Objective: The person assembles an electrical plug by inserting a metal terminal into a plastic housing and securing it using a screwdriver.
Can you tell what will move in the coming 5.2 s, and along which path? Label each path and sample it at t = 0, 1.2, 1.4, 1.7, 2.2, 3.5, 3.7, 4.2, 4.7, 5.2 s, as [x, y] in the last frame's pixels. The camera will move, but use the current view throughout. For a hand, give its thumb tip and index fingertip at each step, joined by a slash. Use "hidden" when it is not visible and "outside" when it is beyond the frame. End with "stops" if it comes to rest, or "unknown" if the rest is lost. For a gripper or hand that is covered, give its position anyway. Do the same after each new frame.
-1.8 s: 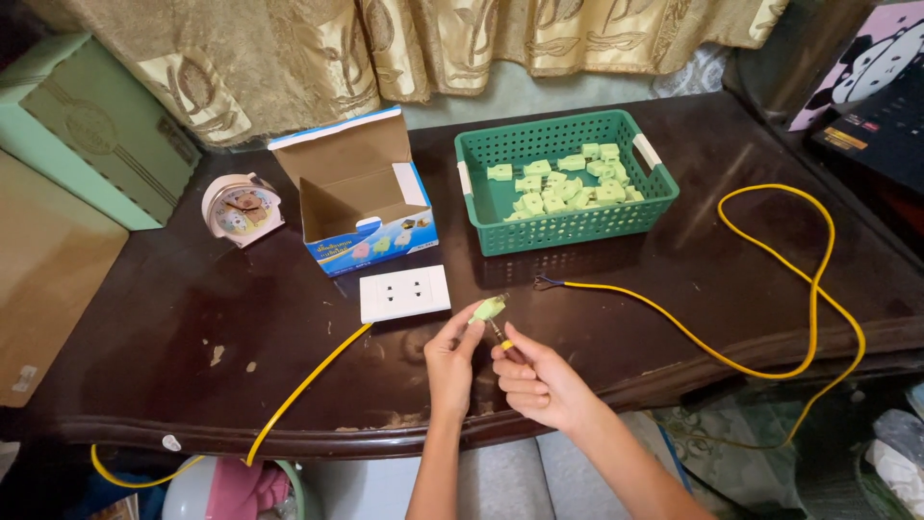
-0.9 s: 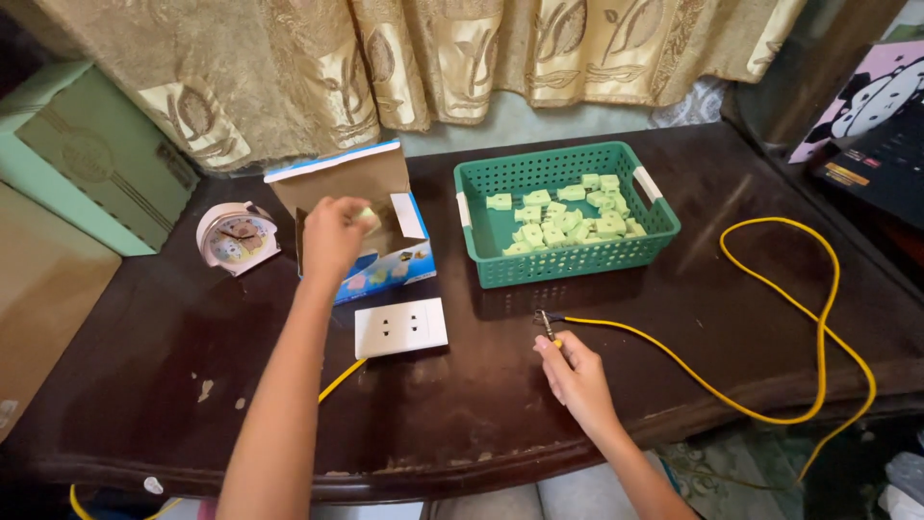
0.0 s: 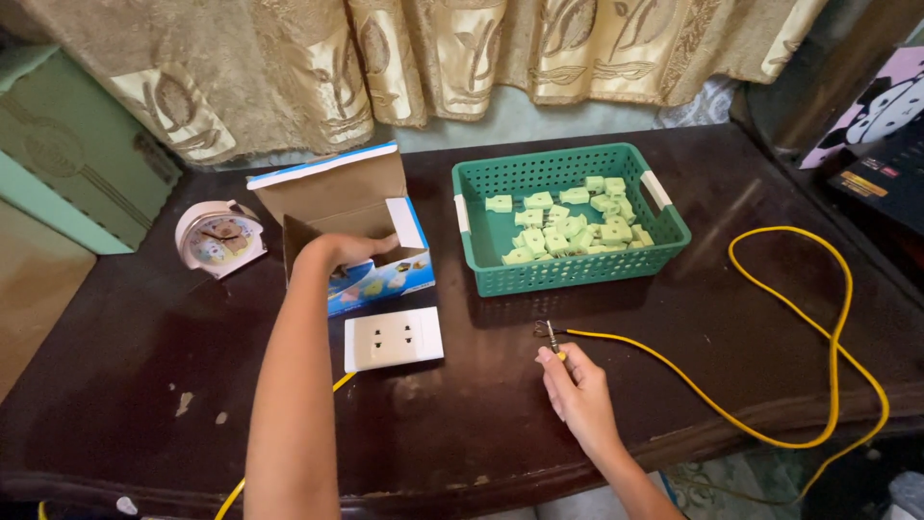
yellow and red screwdriver: [562, 357] [562, 353] [561, 354] [557, 354] [555, 353] [556, 332] [576, 321] [556, 329] [535, 340] [530, 339]
left hand: [403, 237]/[371, 256] [393, 287]/[402, 252] [396, 289]/[388, 253] [488, 224]/[495, 204] [515, 241]/[523, 245] [528, 370]/[522, 348] [538, 378]/[528, 348] [535, 379]/[518, 352] stops
right hand: [544, 352]/[542, 370] [545, 352]/[547, 368] [544, 352]/[547, 370] [541, 351]/[547, 373] [538, 349]/[544, 371] [561, 342]/[560, 322] [577, 323]/[599, 294] [556, 316]/[562, 304] [536, 332]/[520, 299] [527, 325]/[535, 326]

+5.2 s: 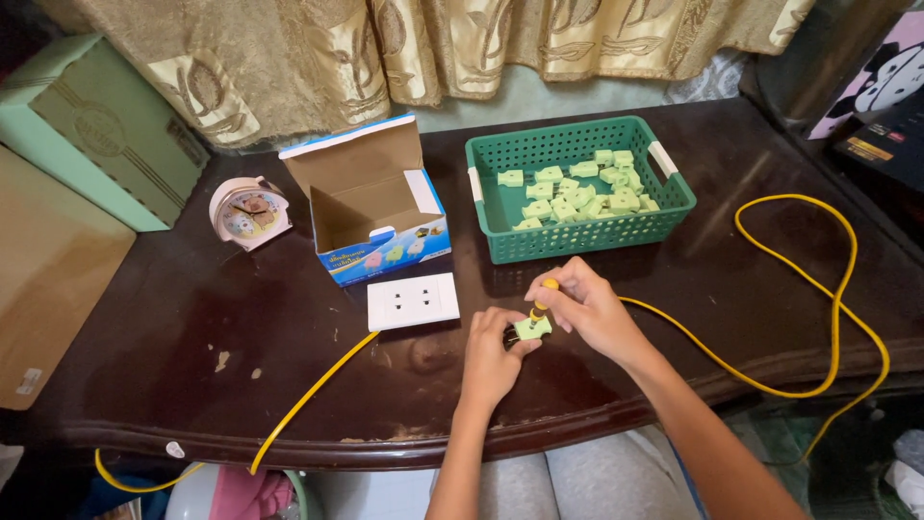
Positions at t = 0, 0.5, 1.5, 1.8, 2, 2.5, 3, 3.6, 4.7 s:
right hand: [538, 291]/[546, 292] [544, 282]/[519, 276] [536, 274]/[541, 270] [554, 266]/[529, 253] [527, 284]/[539, 276] [525, 288]/[532, 273] [536, 278]/[544, 266] [541, 272]/[539, 275] [532, 283]/[534, 277]

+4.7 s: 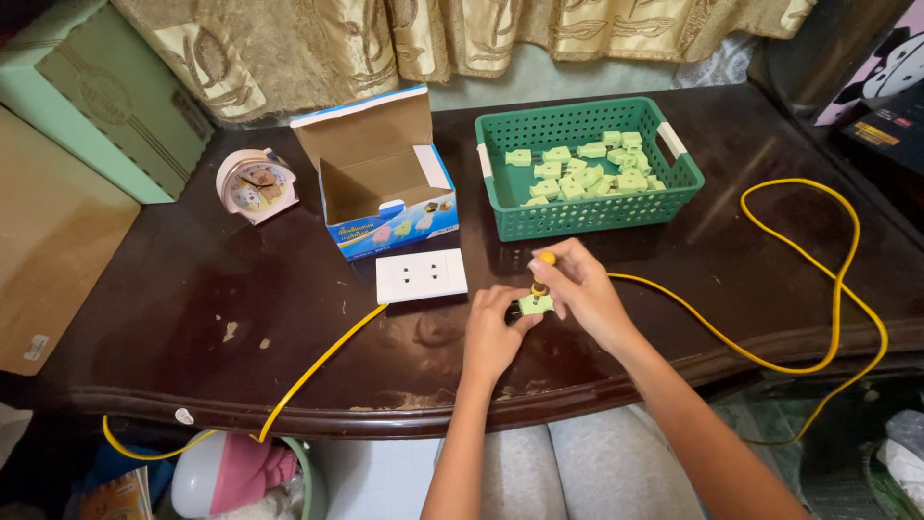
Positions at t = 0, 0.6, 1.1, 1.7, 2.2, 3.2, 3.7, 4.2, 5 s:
yellow and red screwdriver: [541, 279] [539, 274] [542, 271] [546, 283] [547, 280] [568, 276] [557, 282] [555, 286] [547, 287]
left hand: [541, 319]/[528, 296] [541, 318]/[529, 296] [538, 319]/[527, 296] [537, 321]/[526, 299] [537, 320]/[526, 298] [536, 325]/[517, 280] stops
right hand: [535, 264]/[537, 259] [550, 257]/[535, 248] [553, 251]/[534, 241] [559, 256]/[546, 246] [551, 262]/[548, 253] [578, 253]/[571, 249] [561, 263]/[554, 256] [558, 271]/[553, 261] [554, 276]/[543, 259]

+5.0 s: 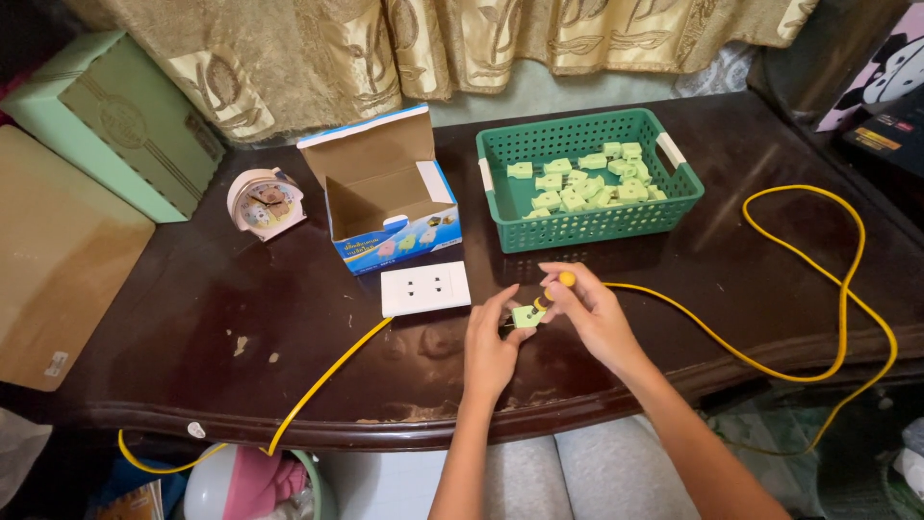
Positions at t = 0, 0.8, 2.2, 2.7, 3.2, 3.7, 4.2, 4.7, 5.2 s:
yellow and red screwdriver: [549, 296] [549, 297] [571, 293] [561, 290] [559, 291] [557, 291] [563, 285] stops
left hand: [536, 331]/[516, 287] [534, 330]/[514, 286] [537, 348]/[524, 319] [529, 331]/[520, 309] [529, 338]/[517, 322] [541, 321]/[522, 296] [528, 313]/[514, 291] [496, 320]/[496, 321] [497, 314]/[495, 321]
right hand: [556, 285]/[545, 268] [549, 287]/[545, 275] [597, 279]/[583, 274] [584, 284]/[573, 274] [584, 283]/[573, 275] [580, 284]/[571, 276] [571, 298]/[577, 298] [570, 295]/[580, 277] [564, 300]/[565, 279]

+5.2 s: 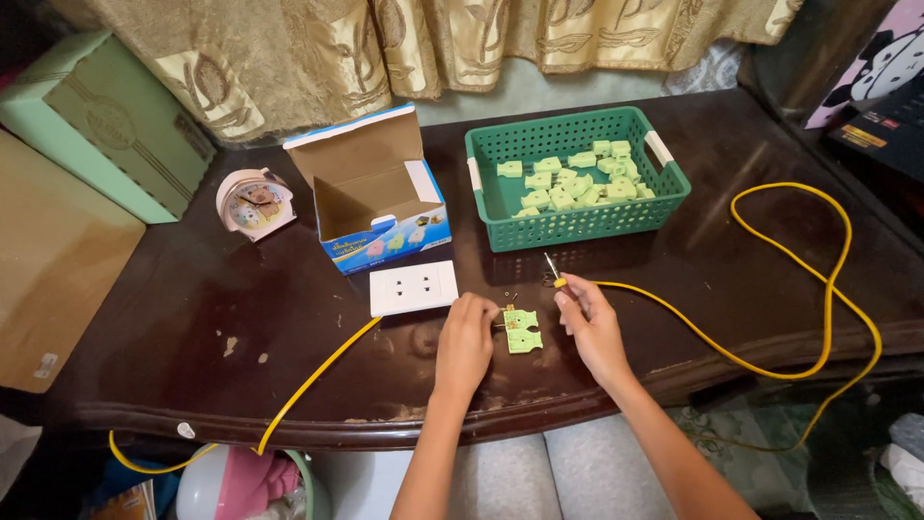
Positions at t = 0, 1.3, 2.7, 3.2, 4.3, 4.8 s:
yellow and red screwdriver: [563, 287] [536, 313] stops
left hand: [495, 312]/[493, 319] [495, 307]/[495, 295] stops
right hand: [562, 298]/[563, 277] [527, 321]/[529, 308] stops

